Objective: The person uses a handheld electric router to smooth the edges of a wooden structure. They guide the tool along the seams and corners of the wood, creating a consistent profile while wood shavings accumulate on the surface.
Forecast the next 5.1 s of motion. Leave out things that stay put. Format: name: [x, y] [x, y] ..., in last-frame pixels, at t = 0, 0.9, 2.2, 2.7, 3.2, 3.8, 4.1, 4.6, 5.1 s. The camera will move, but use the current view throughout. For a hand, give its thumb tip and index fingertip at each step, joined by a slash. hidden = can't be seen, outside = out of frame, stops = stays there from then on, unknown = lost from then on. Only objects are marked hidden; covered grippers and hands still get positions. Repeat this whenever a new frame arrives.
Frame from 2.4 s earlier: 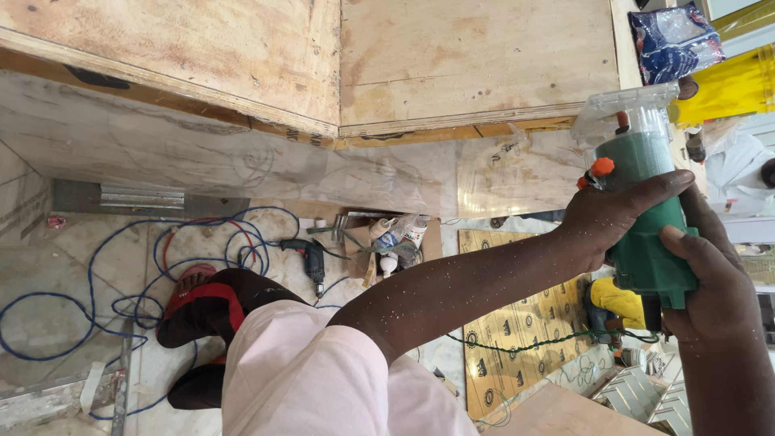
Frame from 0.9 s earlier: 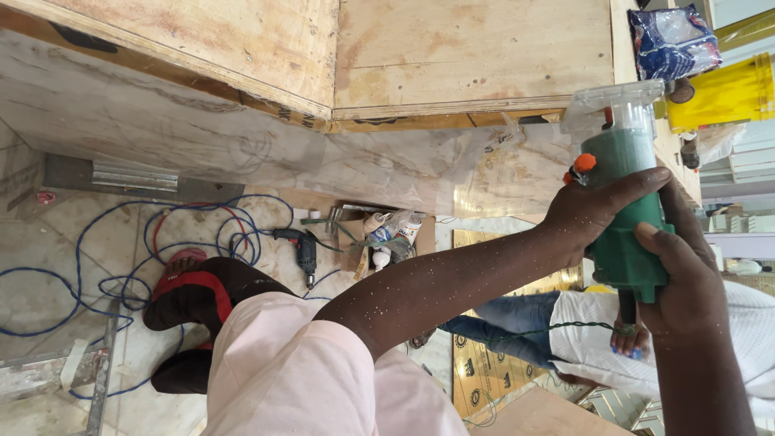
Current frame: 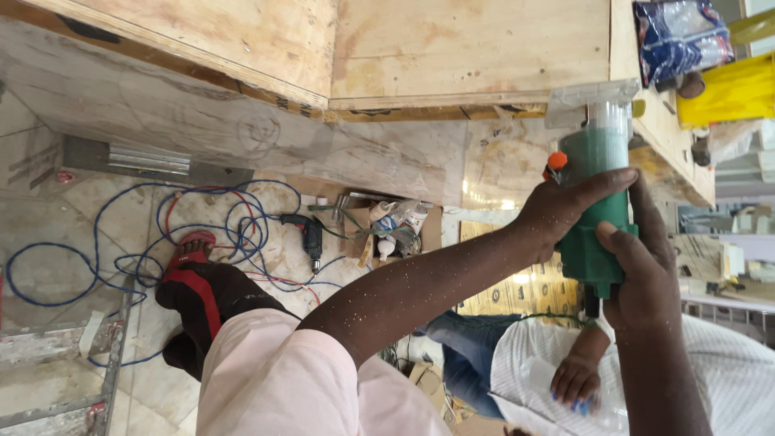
green handheld electric router: [596, 191] [590, 180] [612, 193] [603, 192] [595, 192] [584, 194] stops
left hand: [622, 178]/[620, 178] [614, 165]/[611, 173] [652, 181]/[636, 193] [641, 178]/[628, 190] [629, 180]/[618, 194] [626, 184]/[608, 197] stops
right hand: [609, 234]/[626, 176] [600, 221]/[622, 172] [621, 238]/[639, 194] [606, 236]/[628, 190] [595, 237]/[622, 193] [584, 239]/[612, 203] [586, 238]/[614, 203] [584, 240]/[608, 209] [584, 239]/[608, 209]

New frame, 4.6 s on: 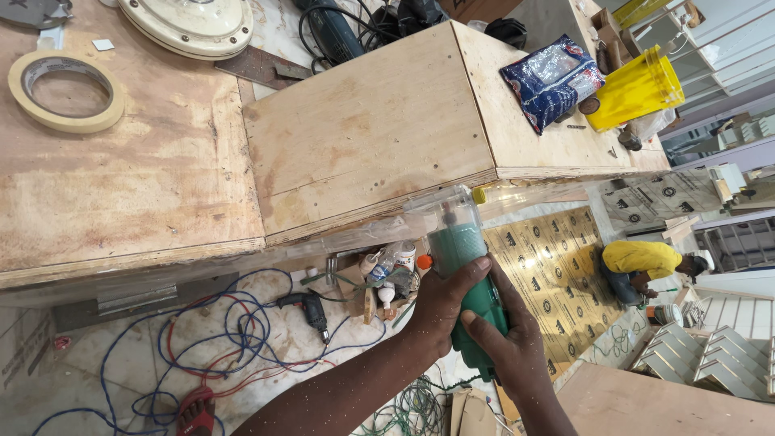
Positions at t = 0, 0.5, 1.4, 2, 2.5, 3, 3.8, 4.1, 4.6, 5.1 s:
green handheld electric router: [463, 271] [462, 269] [461, 272] [457, 271] [454, 274] [491, 380] outside outside outside outside
small scrap of laminate trim: hidden hidden hidden hidden hidden hidden [385, 252] [408, 258] [422, 234] hidden
left hand: [480, 266]/[483, 263] [479, 266]/[482, 263] [476, 268]/[477, 262] [473, 267]/[479, 265] [473, 270]/[477, 266] [511, 402]/[507, 369] outside outside outside outside
right hand: [468, 316]/[492, 268] [468, 316]/[493, 267] [465, 319]/[490, 269] [462, 318]/[486, 266] [461, 321]/[483, 267] [561, 386]/[548, 361] [390, 224]/[385, 236] [409, 223]/[407, 239] [422, 197]/[428, 209] [518, 314]/[520, 314]

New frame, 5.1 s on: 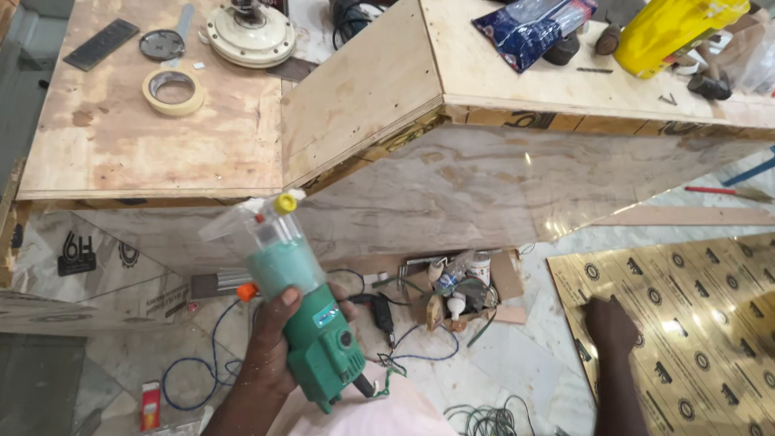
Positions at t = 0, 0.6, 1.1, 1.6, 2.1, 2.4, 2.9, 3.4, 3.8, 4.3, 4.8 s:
green handheld electric router: [298, 300] [409, 261] [407, 214] [422, 166] [435, 172] [443, 209] [447, 198] [443, 176] [443, 167] [445, 169] [455, 167]
left hand: [291, 294]/[328, 286] [402, 251]/[435, 251] [397, 191]/[430, 193] [421, 140]/[447, 162] [427, 150]/[459, 169] [430, 194]/[460, 199] [434, 180]/[470, 195] [435, 156]/[470, 175] [440, 147]/[468, 168] [445, 152]/[466, 170] [451, 150]/[477, 171]
right hand: [582, 304]/[588, 307] [476, 265]/[470, 274] [409, 253]/[428, 229] [424, 179]/[461, 152] [431, 195]/[475, 162] [437, 243]/[485, 208] [445, 231]/[485, 193] [438, 197]/[479, 165] [437, 183]/[478, 155] [441, 181]/[479, 156] [450, 178]/[487, 154]

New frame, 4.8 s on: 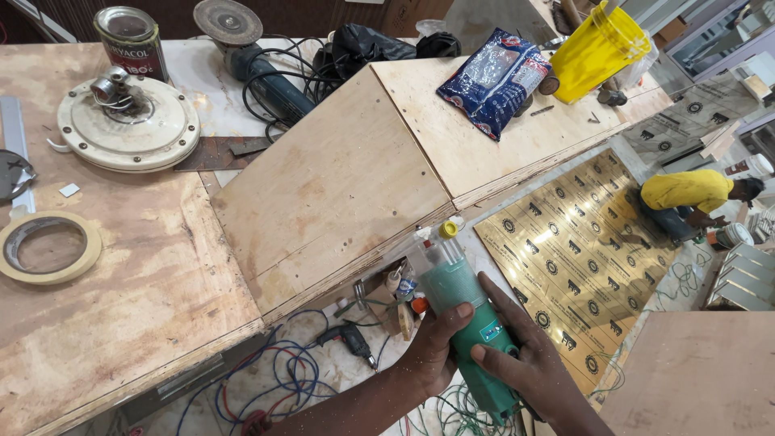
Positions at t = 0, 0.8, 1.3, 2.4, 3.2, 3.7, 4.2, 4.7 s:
green handheld electric router: [461, 315] [462, 307] [481, 307] [491, 304] [495, 299] [498, 300] [491, 305] [472, 314]
left hand: [461, 309]/[471, 292] [462, 300]/[469, 287] [486, 297]/[490, 283] [490, 292]/[496, 281] [498, 290]/[504, 278] [505, 292]/[509, 279] [496, 299]/[501, 281] [478, 306]/[486, 286]
right hand: [478, 352]/[486, 283] [485, 339]/[481, 273] [503, 344]/[501, 270] [515, 333]/[507, 265] [519, 332]/[512, 263] [525, 337]/[518, 265] [514, 341]/[514, 269] [492, 348]/[496, 275]

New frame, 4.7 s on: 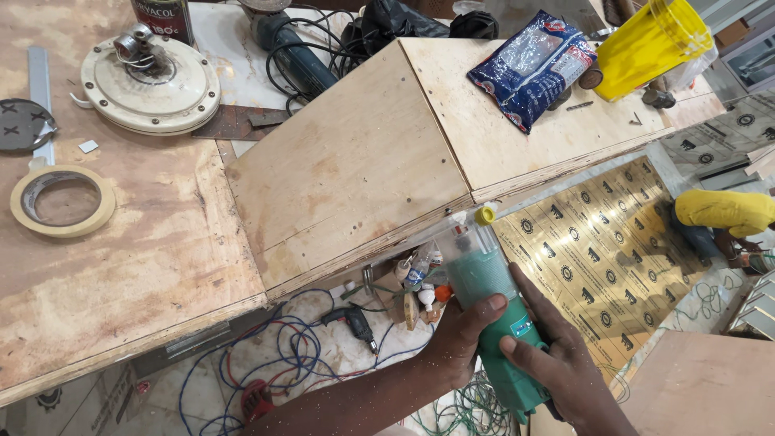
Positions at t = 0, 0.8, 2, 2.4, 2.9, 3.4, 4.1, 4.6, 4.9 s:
green handheld electric router: [489, 309] [465, 314] [499, 310] [515, 303] [520, 294] [581, 323] [606, 350] [593, 346] [578, 348]
left hand: [497, 301]/[506, 281] [470, 309]/[479, 292] [507, 306]/[517, 295] [526, 299]/[535, 289] [530, 285]/[533, 271] [611, 332]/[599, 312] [479, 213]/[463, 200] [480, 196]/[452, 169] [450, 222]/[434, 171]
right hand: [507, 345]/[517, 271] [482, 351]/[491, 283] [517, 349]/[524, 277] [534, 341]/[546, 270] [543, 330]/[546, 258] [603, 373]/[615, 300] [637, 376]/[625, 316] [628, 401]/[623, 322] [603, 406]/[612, 327]

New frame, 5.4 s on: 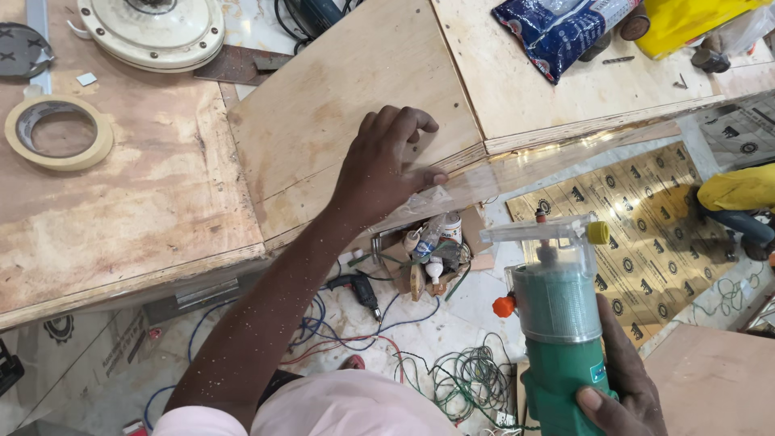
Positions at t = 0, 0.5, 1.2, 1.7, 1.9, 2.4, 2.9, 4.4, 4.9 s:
green handheld electric router: [559, 322] [541, 324] [507, 301] [507, 276] [503, 271] [488, 262] [482, 264] [452, 276] [442, 270]
left hand: [447, 182]/[430, 129] [430, 188]/[417, 142] [481, 333]/[500, 300] [531, 290]/[534, 263] [527, 285]/[528, 262] [502, 280]/[512, 261] [491, 280]/[500, 257] [467, 275]/[474, 267] [459, 271]/[469, 269]
right hand: [586, 388]/[602, 305] [564, 391]/[581, 303] [522, 356]/[541, 269] [527, 322]/[543, 239] [523, 313]/[537, 237] [517, 304]/[527, 232] [511, 303]/[519, 236] [464, 306]/[479, 245] [454, 304]/[474, 241]

